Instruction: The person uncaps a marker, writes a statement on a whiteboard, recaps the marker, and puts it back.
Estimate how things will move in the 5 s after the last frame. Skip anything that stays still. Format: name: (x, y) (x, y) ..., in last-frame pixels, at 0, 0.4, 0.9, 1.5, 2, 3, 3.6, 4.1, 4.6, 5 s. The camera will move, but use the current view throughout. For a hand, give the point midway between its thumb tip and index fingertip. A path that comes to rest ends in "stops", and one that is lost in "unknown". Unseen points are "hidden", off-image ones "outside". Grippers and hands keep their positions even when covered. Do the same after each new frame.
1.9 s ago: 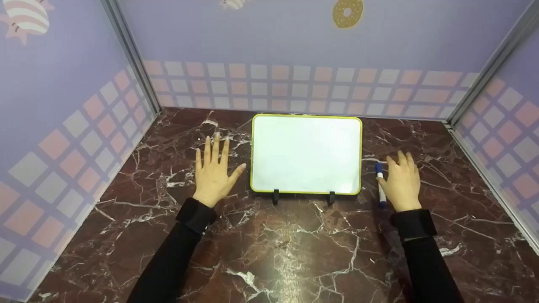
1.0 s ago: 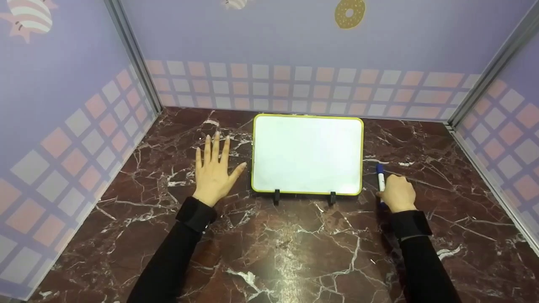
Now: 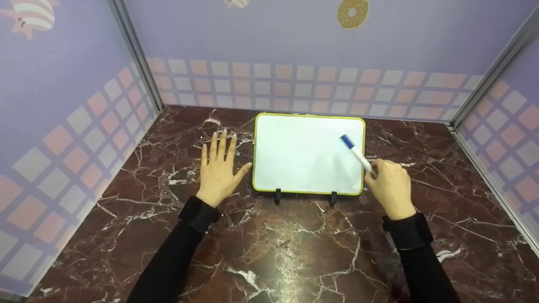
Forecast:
white marker with blue end: (363, 161) (324, 180) (308, 191) (307, 182) (323, 172) (321, 172) (321, 172) (319, 174) (304, 186) (301, 193)
blue marker cap: (347, 141) (298, 175) (284, 191) (280, 184) (232, 155) (217, 179) (217, 180) (221, 183) (226, 186) (226, 186)
left hand: (240, 147) (276, 171) (282, 189) (278, 182) (230, 154) (212, 174) (214, 178) (235, 153) (288, 185) (289, 192)
right hand: (369, 167) (333, 180) (318, 187) (321, 178) (333, 171) (333, 173) (332, 173) (331, 173) (315, 181) (308, 186)

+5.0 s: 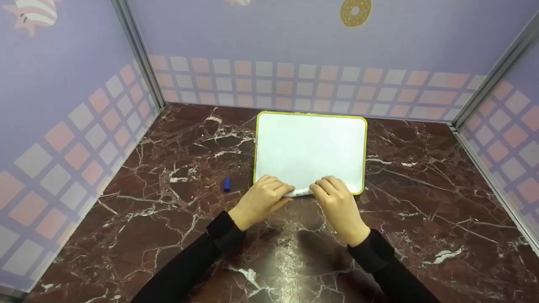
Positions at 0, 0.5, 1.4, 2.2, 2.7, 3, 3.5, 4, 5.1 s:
white marker with blue end: (302, 192) (303, 176) (315, 189) (300, 164) (290, 156) (289, 156) (286, 155) (289, 160) (295, 158)
left hand: (290, 191) (287, 181) (295, 188) (249, 148) (253, 154) stops
right hand: (309, 185) (320, 167) (303, 187) (292, 158) (278, 146) (278, 148) (275, 148) (277, 154) (284, 151)

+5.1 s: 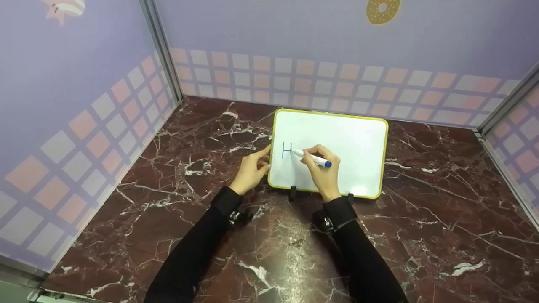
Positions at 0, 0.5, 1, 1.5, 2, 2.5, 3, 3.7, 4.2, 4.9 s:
white marker with blue end: (312, 157) (315, 159) (316, 158) (318, 161) (323, 155) (323, 158) (328, 159) (328, 159) (335, 158) (337, 160)
right hand: (301, 150) (305, 153) (307, 150) (310, 155) (313, 146) (313, 151) (318, 150) (319, 152) (327, 151) (330, 153)

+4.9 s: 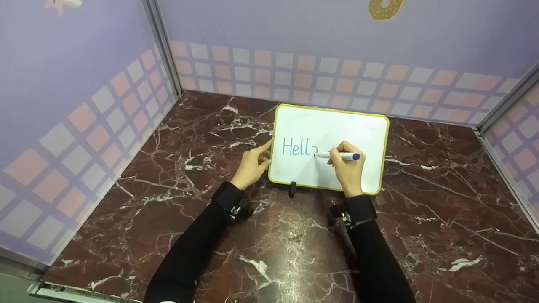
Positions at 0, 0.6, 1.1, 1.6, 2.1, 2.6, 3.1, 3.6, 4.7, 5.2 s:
white marker with blue end: (338, 156) (351, 152) (352, 154) (357, 156) (361, 155) (364, 155) (369, 155) (370, 155) (378, 155) (385, 154)
right hand: (330, 150) (344, 145) (344, 147) (350, 148) (353, 149) (357, 146) (364, 148) (364, 147) (374, 148) (380, 146)

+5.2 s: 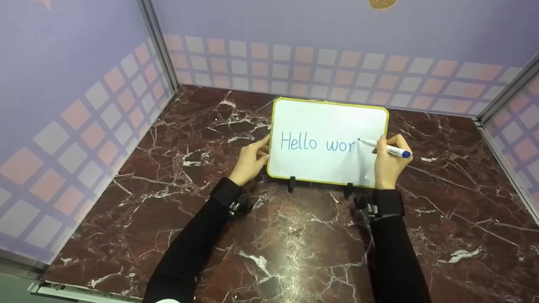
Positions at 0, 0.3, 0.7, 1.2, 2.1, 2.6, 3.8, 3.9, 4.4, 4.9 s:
white marker with blue end: (385, 147) (384, 147) (387, 150) (393, 150) (395, 147) (396, 152) (404, 152) (403, 153) (402, 153) (429, 147)
right hand: (379, 139) (377, 139) (384, 145) (389, 143) (389, 139) (394, 146) (402, 148) (401, 149) (399, 149) (427, 140)

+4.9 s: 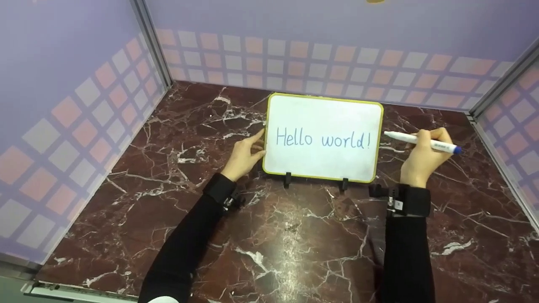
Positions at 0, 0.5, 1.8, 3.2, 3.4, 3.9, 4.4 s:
white marker with blue end: (423, 141) (456, 143) (350, 151) (330, 147) (316, 137) (320, 140) (399, 147)
blue marker cap: hidden (236, 171) (293, 151) (293, 148) (283, 140) (294, 140) (395, 128)
left hand: (262, 137) (231, 158) (291, 149) (290, 144) (280, 137) (284, 134) (258, 117)
right hand: (421, 135) (456, 131) (344, 141) (327, 130) (316, 136) (317, 136) (393, 144)

